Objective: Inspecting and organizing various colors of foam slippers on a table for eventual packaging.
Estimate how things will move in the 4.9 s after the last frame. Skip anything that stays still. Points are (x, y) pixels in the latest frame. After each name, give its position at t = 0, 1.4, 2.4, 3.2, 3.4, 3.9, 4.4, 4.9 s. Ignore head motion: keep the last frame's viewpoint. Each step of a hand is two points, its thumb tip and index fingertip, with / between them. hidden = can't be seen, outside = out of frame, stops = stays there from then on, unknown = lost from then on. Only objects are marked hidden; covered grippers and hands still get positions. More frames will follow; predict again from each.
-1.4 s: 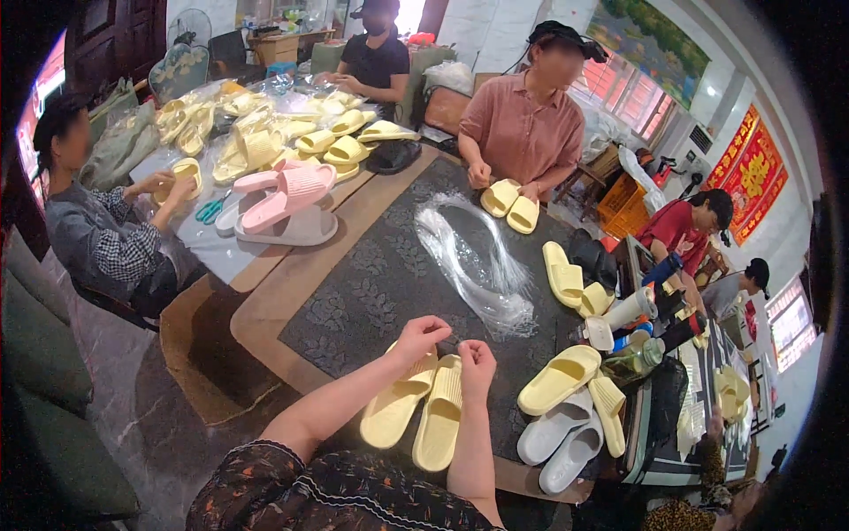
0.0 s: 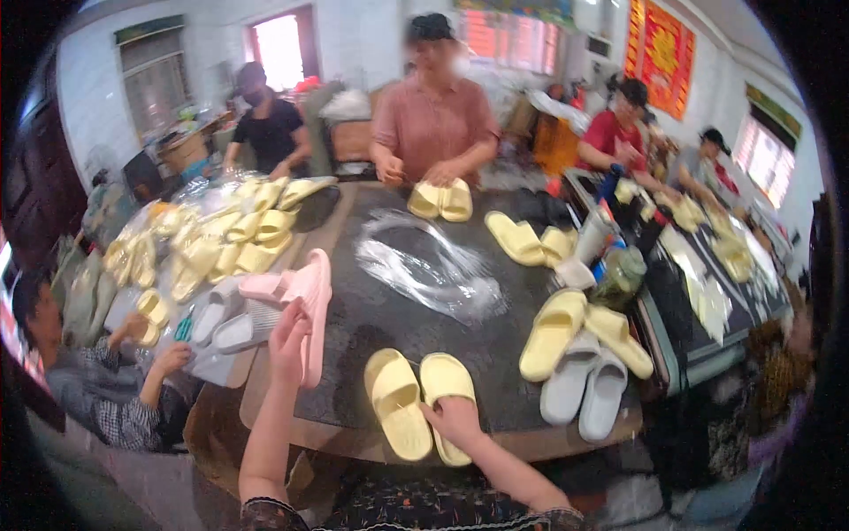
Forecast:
pair of yellow foam slippers: (422, 405) (646, 339) stops
pair of pink foam slippers: (299, 303) (397, 335) (409, 365) (433, 408) (435, 413) stops
left hand: (303, 323)/(300, 301) (444, 420)/(439, 379) (370, 380)/(366, 370) (410, 376)/(410, 365) (428, 352)/(434, 342) (424, 355)/(425, 351) (428, 349)/(424, 347) (428, 350)/(426, 342)
right hand: (423, 403)/(440, 413) (648, 329)/(655, 337) (445, 376)/(456, 347) (463, 395)/(476, 360) (443, 356)/(450, 340) (431, 359)/(433, 353) (433, 362)/(440, 365) (440, 348)/(442, 349)

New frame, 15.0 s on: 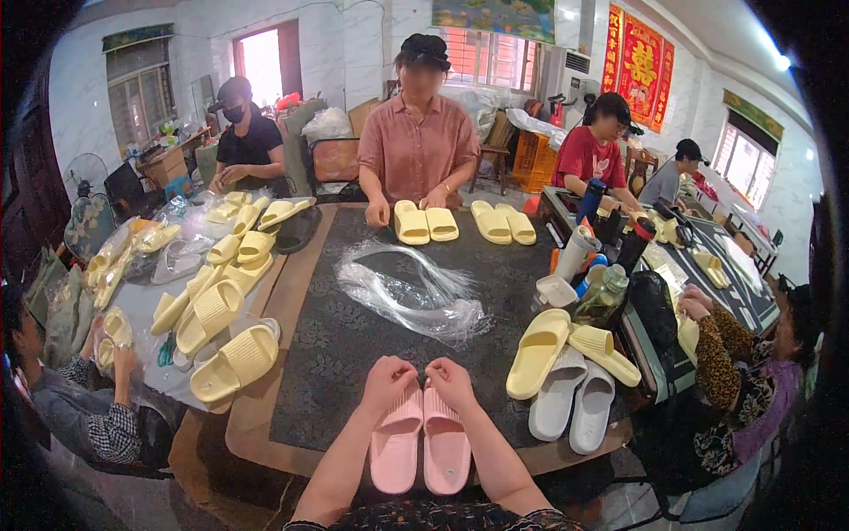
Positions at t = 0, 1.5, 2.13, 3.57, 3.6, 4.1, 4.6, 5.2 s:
left hand: (414, 374)/(411, 371) (416, 377)/(412, 374) (410, 372)/(407, 368) (411, 373)/(408, 371) (412, 374)/(410, 371) (412, 376)/(409, 374) (407, 364)/(404, 362) (365, 376)/(356, 358)
right hand: (429, 370)/(429, 371) (426, 373)/(427, 373) (429, 369)/(430, 370) (428, 368)/(429, 367) (427, 369)/(428, 369) (424, 375)/(427, 375) (437, 364)/(442, 361) (416, 435)/(427, 435)

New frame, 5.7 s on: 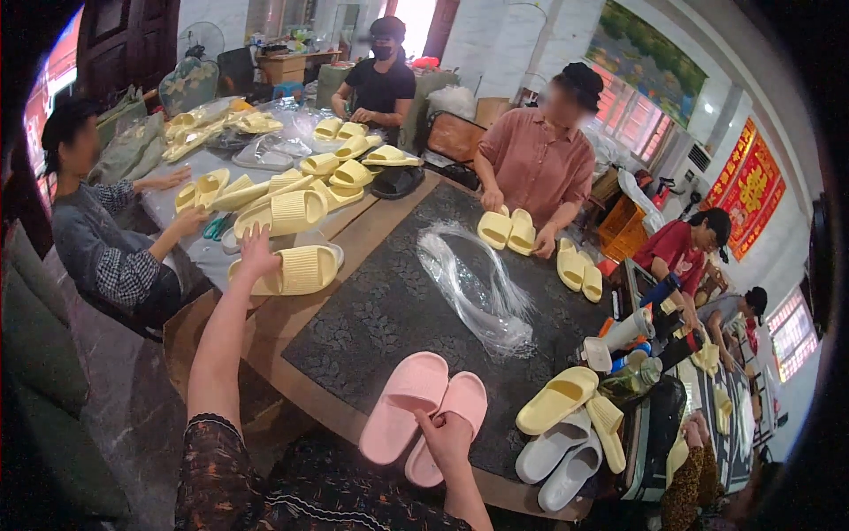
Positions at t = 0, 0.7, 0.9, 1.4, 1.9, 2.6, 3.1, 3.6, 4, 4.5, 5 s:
pair of pink foam slippers: (424, 416) (459, 415) (541, 410) (582, 402) stops
pair of yellow foam slippers: (283, 244) (354, 323) (391, 383) (408, 407) (420, 406) (426, 413) (424, 415) (424, 422) stops
left hand: (272, 257)/(262, 227) (327, 321)/(328, 308) (368, 374)/(369, 362) (407, 414)/(407, 391) (403, 386)/(417, 363) (431, 375)/(435, 359) (442, 379)/(447, 370) (440, 357)/(444, 355) stops
right hand: (419, 414)/(436, 430) (467, 422)/(468, 433) (547, 412)/(551, 422) (541, 411)/(555, 410) (452, 417)/(457, 395) (467, 410)/(473, 395) (471, 418)/(473, 406) (455, 383)/(466, 375) (463, 366)/(461, 366) (457, 370)/(461, 367) (452, 370)/(458, 365)

